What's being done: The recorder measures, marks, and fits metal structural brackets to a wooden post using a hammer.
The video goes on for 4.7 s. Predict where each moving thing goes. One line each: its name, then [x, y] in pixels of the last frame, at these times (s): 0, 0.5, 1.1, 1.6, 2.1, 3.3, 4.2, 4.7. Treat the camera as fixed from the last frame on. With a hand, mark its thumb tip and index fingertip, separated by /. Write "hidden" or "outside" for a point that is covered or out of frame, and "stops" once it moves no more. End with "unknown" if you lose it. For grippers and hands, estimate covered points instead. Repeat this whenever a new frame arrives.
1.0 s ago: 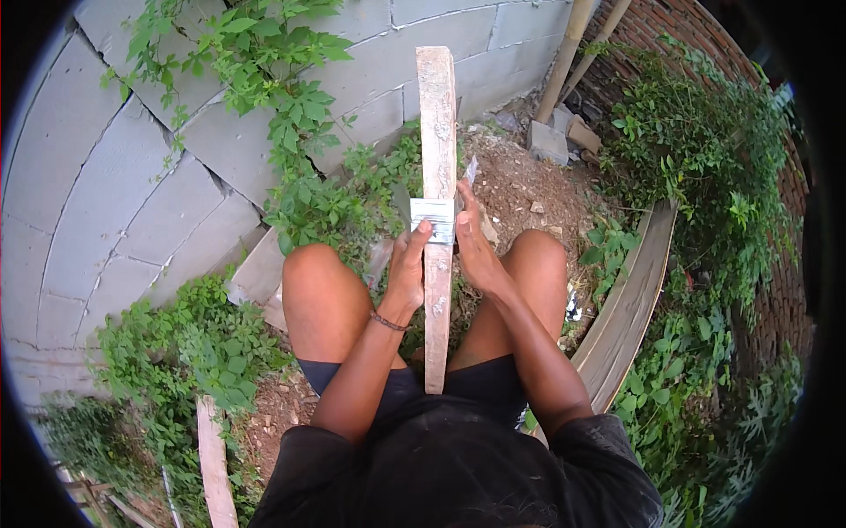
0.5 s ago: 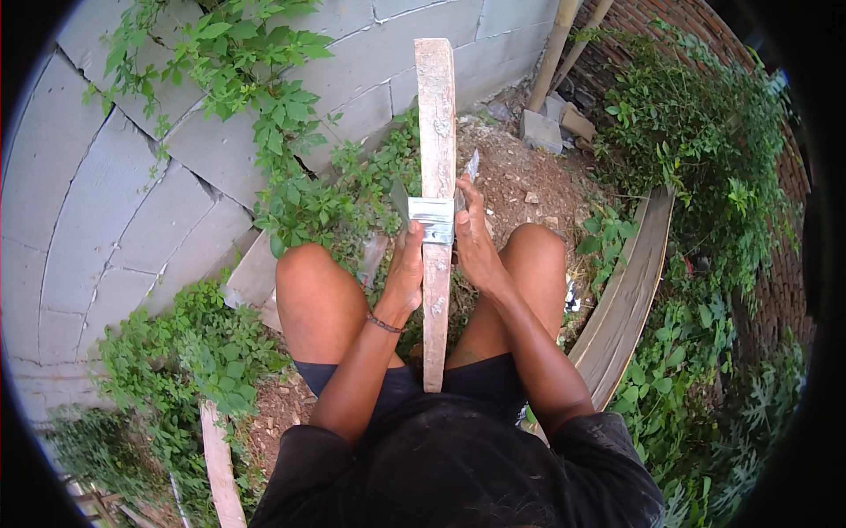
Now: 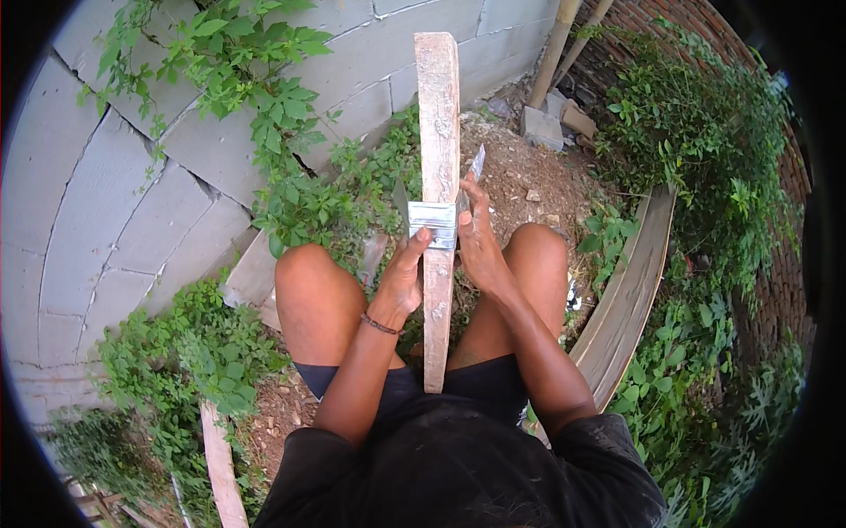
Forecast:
wooden post: [439, 206] [423, 205] [423, 205] [423, 204] hidden [412, 211] [411, 202] [428, 203]
U-shaped metal bracket: [434, 220] [424, 232] [422, 224] [421, 227] hidden [409, 238] [408, 228] [420, 237]
claw hammer: hidden hidden hidden [558, 238] [652, 240] [506, 301] [490, 298] [480, 333]
left hand: [422, 225]/[443, 219] [409, 245]/[436, 218] [423, 239]/[435, 206] [421, 236]/[434, 209] unknown
right hand: [463, 213]/[462, 180] [452, 227]/[463, 176] [598, 195]/[598, 193] [547, 258]/[556, 256] [652, 250]/[628, 239] [506, 315]/[484, 316] [498, 319]/[475, 318] [486, 348]/[492, 323]

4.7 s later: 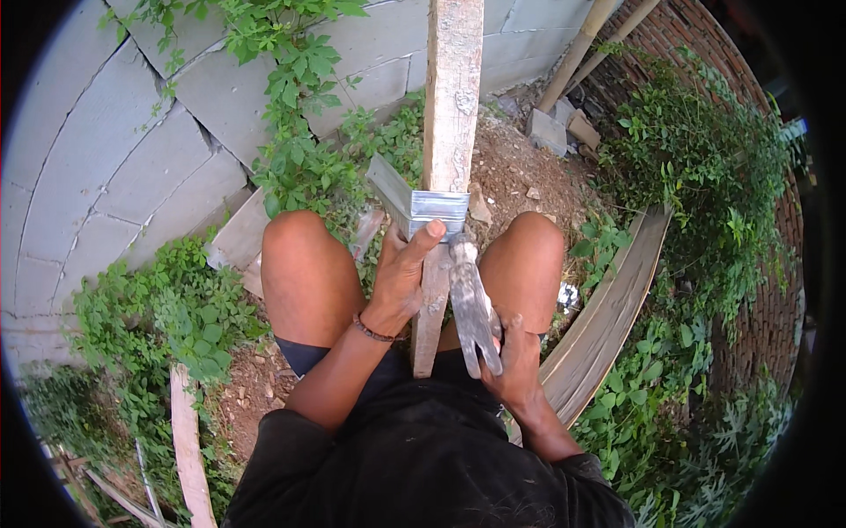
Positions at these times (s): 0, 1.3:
claw hammer: [478, 317] [521, 344]
right hand: [483, 334]/[492, 308] [504, 337]/[506, 333]

